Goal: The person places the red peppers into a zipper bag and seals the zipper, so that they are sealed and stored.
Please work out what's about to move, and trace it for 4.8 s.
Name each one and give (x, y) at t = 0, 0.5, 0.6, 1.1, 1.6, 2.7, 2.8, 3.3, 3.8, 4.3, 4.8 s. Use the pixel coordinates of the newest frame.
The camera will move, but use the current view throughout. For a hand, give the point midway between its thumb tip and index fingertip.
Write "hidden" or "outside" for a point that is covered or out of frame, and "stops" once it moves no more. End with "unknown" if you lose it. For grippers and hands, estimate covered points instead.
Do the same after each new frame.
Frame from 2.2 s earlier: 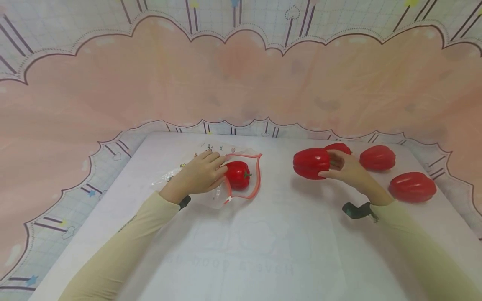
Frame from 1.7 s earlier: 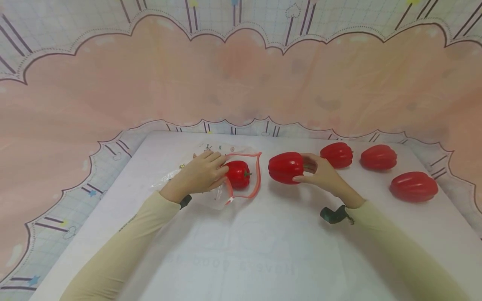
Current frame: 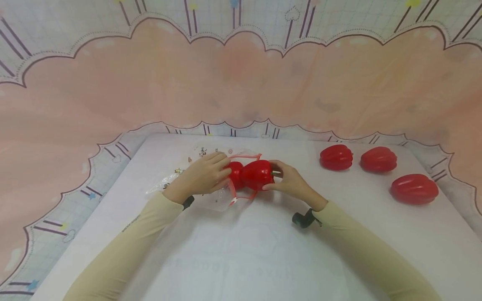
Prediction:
red bell pepper: (233, 175) (229, 174) (228, 173) (223, 171) (223, 170) (215, 166) (214, 165) (210, 164) stops
red bell pepper: (257, 175) (253, 175) (252, 174) (248, 172) (245, 181) (240, 177) (240, 175) (238, 173) (236, 174) stops
right hand: (259, 174) (256, 175) (255, 174) (250, 172) (248, 179) (242, 179) (242, 178) (240, 175) (239, 177) (244, 173) (254, 170)

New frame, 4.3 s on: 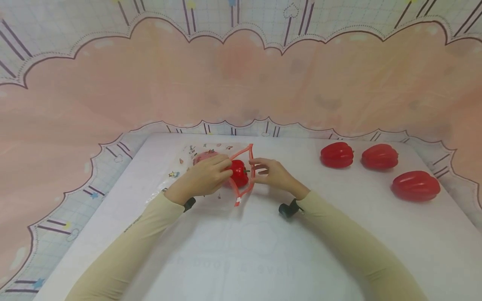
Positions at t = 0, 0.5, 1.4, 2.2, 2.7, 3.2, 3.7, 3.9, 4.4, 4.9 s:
left hand: (226, 178) (226, 179) (225, 180) (218, 175) stops
right hand: (244, 171) (255, 169) (297, 148) (332, 136) (340, 139) (340, 142) (342, 146) stops

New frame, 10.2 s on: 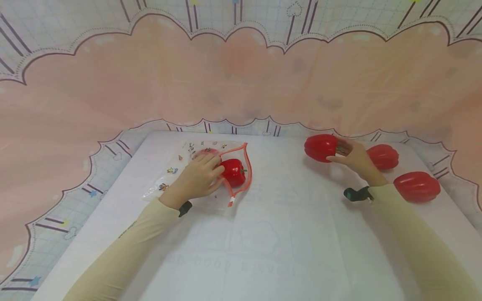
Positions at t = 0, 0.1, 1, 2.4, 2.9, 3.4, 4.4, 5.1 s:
red bell pepper: (233, 172) (233, 172) (233, 172) (233, 172) (233, 172) (233, 172) (227, 175) (221, 179)
red bell pepper: (322, 148) (318, 147) (292, 152) (262, 163) (259, 164) (255, 164) (251, 164) (244, 170)
right hand: (325, 146) (322, 146) (295, 151) (265, 162) (261, 163) (257, 163) (253, 163) (247, 168)

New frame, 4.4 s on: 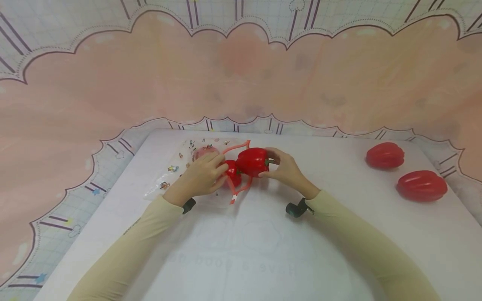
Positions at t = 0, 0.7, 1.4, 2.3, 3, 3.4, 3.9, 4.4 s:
red bell pepper: (229, 174) (222, 178) (218, 180) (214, 181) stops
red bell pepper: (253, 162) (245, 168) (241, 170) (239, 170) (238, 171) (234, 167) stops
right hand: (255, 162) (249, 167) (241, 169) (237, 169) (241, 174) (237, 168) stops

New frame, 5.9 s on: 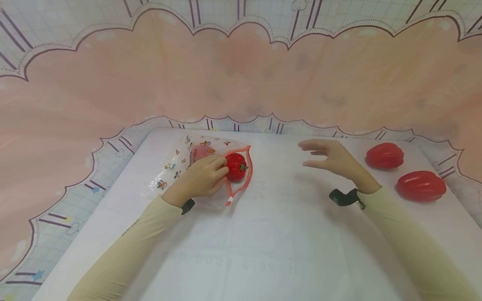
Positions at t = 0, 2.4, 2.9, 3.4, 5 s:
red bell pepper: (421, 186) (421, 186) (421, 186) (417, 186) (409, 183)

